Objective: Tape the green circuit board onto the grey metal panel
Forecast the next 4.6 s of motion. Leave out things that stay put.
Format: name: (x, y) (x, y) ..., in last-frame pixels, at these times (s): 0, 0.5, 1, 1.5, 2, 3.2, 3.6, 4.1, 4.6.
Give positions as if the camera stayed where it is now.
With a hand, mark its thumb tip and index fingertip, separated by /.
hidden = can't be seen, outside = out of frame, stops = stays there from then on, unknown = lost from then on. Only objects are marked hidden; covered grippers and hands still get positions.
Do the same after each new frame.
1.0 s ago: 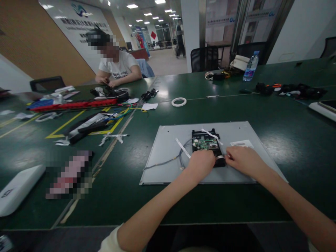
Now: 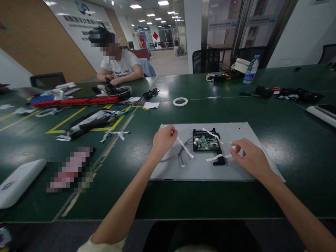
white tape strip: (185, 147) (181, 146) (181, 142) (181, 144) (182, 144) (177, 149) stops
left hand: (176, 132)/(175, 134) (182, 155)/(178, 149) (174, 151)/(176, 147) (178, 144)/(181, 138) (185, 147)/(187, 137) (189, 156)/(185, 132) (180, 138)/(177, 127) (174, 136)/(173, 126) (176, 139)/(176, 130)
right hand: (233, 151)/(232, 147) (193, 157)/(191, 157) (193, 148)/(189, 146) (190, 154)/(189, 154) (189, 159)/(187, 159) (212, 137)/(212, 127) (203, 154)/(197, 142) (200, 158)/(194, 145) (205, 152)/(200, 141)

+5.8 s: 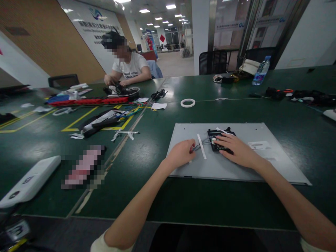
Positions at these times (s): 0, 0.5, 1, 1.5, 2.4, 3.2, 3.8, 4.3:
white tape strip: (224, 131) (224, 131) (224, 131) (224, 131) (224, 131) (231, 134) stops
left hand: (193, 153)/(196, 149) (190, 150)/(193, 147) (189, 144)/(192, 142) (188, 141)/(191, 138) (226, 135)/(222, 130) (225, 134)/(227, 129) (225, 133)/(225, 125) (236, 142)/(226, 148)
right hand: (222, 152)/(214, 142) (247, 138)/(241, 135) (243, 143)/(236, 136) (244, 144)/(237, 135) (242, 141)/(238, 140) (243, 140)/(238, 139) (245, 141)/(242, 143) (240, 147)/(239, 149)

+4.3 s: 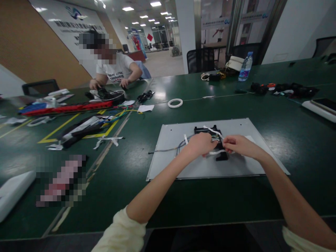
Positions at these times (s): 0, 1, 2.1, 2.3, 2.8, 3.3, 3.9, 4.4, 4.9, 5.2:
white tape strip: (186, 140) (186, 140) (186, 140) (186, 140) (186, 140) (186, 140) (188, 148) stops
left hand: (219, 142)/(210, 148) (214, 152)/(212, 156) (211, 153)/(209, 154) (208, 153)/(206, 154) (216, 150)/(209, 156) (209, 154)/(206, 155) (184, 137)/(184, 133) (182, 137)/(184, 136) (182, 136)/(185, 135) (182, 133)/(185, 133)
right hand: (224, 146)/(223, 148) (224, 151)/(227, 152) (230, 146)/(232, 152) (230, 146)/(232, 152) (233, 145)/(236, 151) (232, 151)/(235, 155) (225, 139)/(225, 142) (221, 141)/(221, 144) (219, 142)/(218, 144) (218, 142)/(215, 143)

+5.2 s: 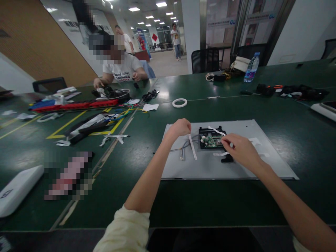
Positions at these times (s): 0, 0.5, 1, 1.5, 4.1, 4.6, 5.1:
left hand: (187, 133)/(190, 133) (186, 134)/(192, 128) (183, 133)/(187, 130) (185, 134)/(189, 131) (190, 138)/(189, 139) stops
right hand: (224, 143)/(221, 144) (211, 147)/(204, 138) (198, 148)/(190, 142) (199, 147)/(193, 140) unknown

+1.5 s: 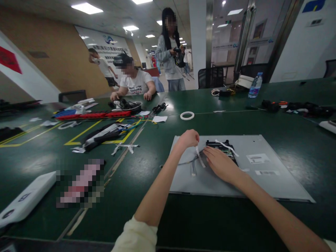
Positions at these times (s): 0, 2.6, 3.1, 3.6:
left hand: (195, 145)/(198, 143) (200, 150)/(198, 150) stops

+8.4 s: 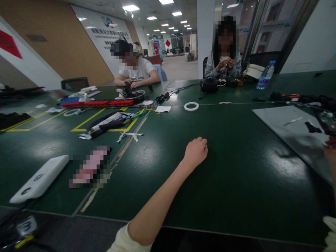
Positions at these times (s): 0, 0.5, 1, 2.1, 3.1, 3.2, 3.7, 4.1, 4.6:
green circuit board in black holder with cables: hidden hidden (258, 125) (213, 155) stops
white tape strip: hidden hidden (256, 139) (217, 143) (225, 132) (224, 132) (217, 146) (219, 147) (222, 149)
left hand: (207, 146)/(208, 145) (218, 142)/(214, 123) (206, 135)/(210, 129) (210, 141)/(209, 134) (204, 142)/(207, 139) (206, 139)/(208, 138) (211, 136)/(211, 135) (216, 137)/(216, 136) (215, 135)/(215, 129)

